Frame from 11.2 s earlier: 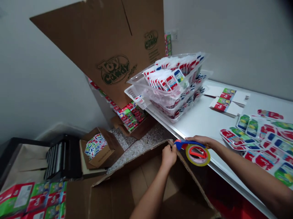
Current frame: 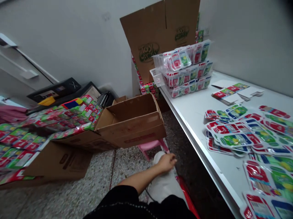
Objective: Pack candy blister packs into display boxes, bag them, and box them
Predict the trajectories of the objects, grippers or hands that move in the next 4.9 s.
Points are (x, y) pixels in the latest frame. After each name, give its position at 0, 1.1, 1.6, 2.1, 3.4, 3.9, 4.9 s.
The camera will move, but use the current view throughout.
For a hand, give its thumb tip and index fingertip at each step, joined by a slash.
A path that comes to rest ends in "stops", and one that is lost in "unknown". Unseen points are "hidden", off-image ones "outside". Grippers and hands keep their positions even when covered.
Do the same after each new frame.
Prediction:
open brown cardboard carton: (130, 122) (144, 123) (142, 130) hidden hidden (181, 116) (181, 116)
open display box with white lid: hidden hidden hidden outside outside hidden (278, 191)
left hand: (177, 164)/(176, 159) (146, 144)/(152, 143) (153, 149)/(153, 149) unknown

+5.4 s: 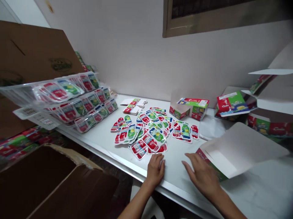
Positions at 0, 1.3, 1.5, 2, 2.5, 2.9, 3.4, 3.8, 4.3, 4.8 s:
stack of candy blister packs: hidden (161, 168) (159, 171) (163, 162) (162, 166) (160, 164) (160, 165) (160, 168) (161, 164) (162, 165)
left hand: (163, 162)/(165, 157) (161, 173)/(161, 172) (157, 174)/(159, 174) (159, 163)/(152, 152) (160, 168)/(159, 167) (157, 166)/(157, 165) (158, 168)/(154, 157) (157, 169)/(156, 167) (159, 165)/(154, 154) (159, 166)/(157, 164)
right hand: (185, 160)/(185, 153) (172, 152)/(169, 154) (161, 154)/(163, 147) (174, 160)/(168, 155) (165, 144)/(161, 138) (163, 144)/(158, 142) (160, 145)/(157, 145) (163, 142)/(159, 137) (173, 161)/(165, 164) (160, 146)/(158, 144)

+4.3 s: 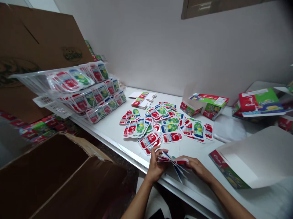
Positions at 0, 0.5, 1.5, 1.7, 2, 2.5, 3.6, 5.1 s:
left hand: (170, 163)/(165, 151) (170, 164)/(168, 161) (173, 164)/(172, 157) (172, 162)/(170, 157) (172, 160)/(168, 150) (173, 163)/(171, 156) (172, 164)/(170, 154) (170, 166)/(168, 157)
right hand: (186, 161)/(176, 162) (170, 142)/(168, 140) (193, 134)/(191, 130) (191, 138)/(187, 137) (183, 153)/(178, 159) (190, 139)/(188, 140) (194, 134)/(199, 128) (192, 149)/(188, 140)

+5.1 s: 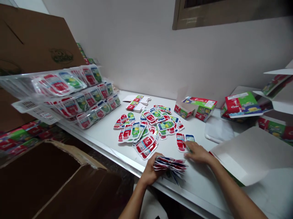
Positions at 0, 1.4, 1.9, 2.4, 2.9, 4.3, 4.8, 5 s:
left hand: (167, 169)/(164, 160) (168, 169)/(162, 154) (169, 170)/(164, 154) (168, 170)/(164, 153) (168, 170)/(159, 146) (167, 173)/(159, 148) (167, 174)/(165, 156) (168, 173)/(166, 158)
right hand: (187, 151)/(183, 142) (180, 145)/(174, 147) (176, 141)/(170, 142) (171, 140)/(171, 143) (176, 130)/(172, 126) (178, 133)/(173, 129) (172, 139)/(174, 144) (168, 149)/(175, 152)

